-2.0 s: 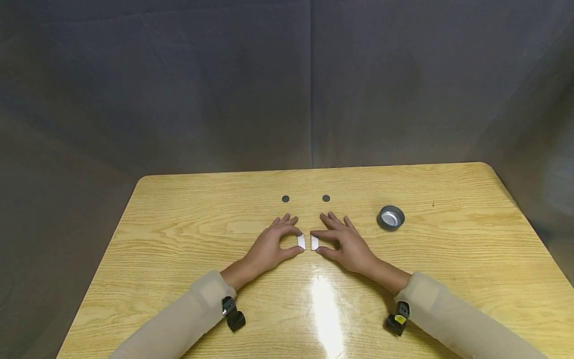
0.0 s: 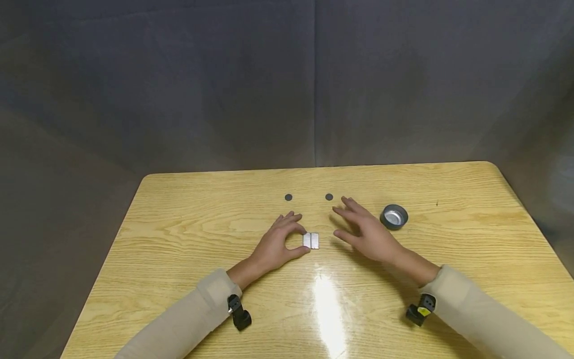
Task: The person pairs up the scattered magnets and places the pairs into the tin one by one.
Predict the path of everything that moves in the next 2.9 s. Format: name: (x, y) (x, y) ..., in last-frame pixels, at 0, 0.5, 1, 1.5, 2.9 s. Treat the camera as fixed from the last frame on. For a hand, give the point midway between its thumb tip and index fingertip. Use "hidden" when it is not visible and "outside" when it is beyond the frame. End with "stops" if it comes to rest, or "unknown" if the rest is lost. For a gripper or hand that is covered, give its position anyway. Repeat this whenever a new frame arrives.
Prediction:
right hand: (333, 217) (350, 205) (375, 201) (389, 203) unknown

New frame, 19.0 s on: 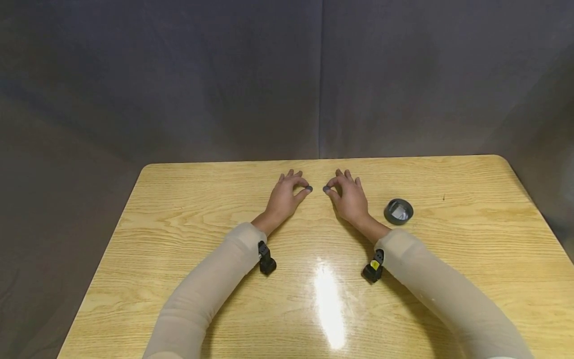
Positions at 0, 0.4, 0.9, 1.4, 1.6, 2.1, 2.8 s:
dark round magnet: (309, 188) (314, 188) (319, 189) (320, 189) (321, 190) (321, 190) hidden

